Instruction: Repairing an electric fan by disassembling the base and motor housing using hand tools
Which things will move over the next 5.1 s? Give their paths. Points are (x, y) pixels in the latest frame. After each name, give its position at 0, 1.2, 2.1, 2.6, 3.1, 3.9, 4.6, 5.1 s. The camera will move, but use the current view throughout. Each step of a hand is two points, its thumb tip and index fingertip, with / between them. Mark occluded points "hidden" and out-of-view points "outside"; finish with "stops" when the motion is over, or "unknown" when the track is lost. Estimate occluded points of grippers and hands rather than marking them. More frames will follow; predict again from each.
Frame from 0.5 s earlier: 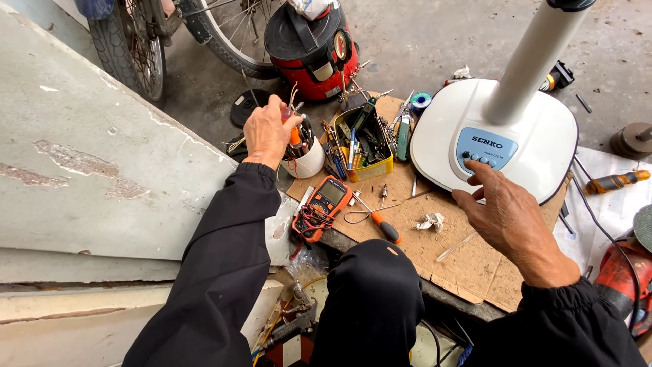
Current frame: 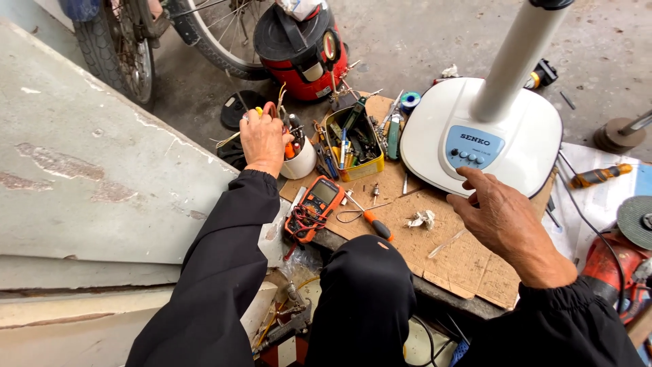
white Senko pedestal fan: (501, 84) (501, 84) (567, 16) (585, 21) (588, 16) (593, 7) outside outside
left hand: (294, 137)/(277, 131) (431, 67)/(442, 40) outside outside unknown
right hand: (454, 201)/(458, 175) (493, 183)/(519, 142) (541, 209)/(541, 197) (551, 213)/(554, 197) (554, 216)/(558, 199) (555, 214)/(554, 200) outside outside

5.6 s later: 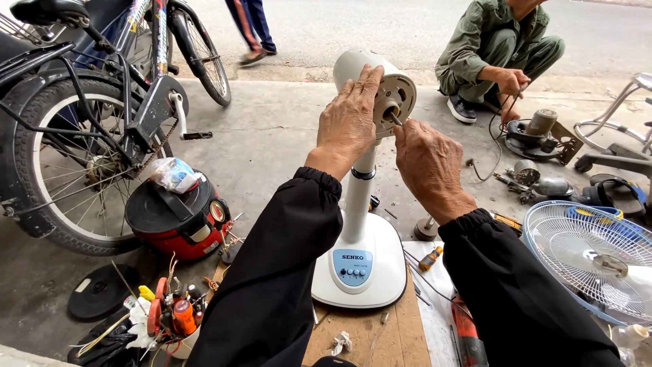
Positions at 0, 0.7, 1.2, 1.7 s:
right hand: (396, 129)/(410, 141) (397, 122)/(404, 156) (395, 128)/(411, 143) (398, 132)/(403, 144)

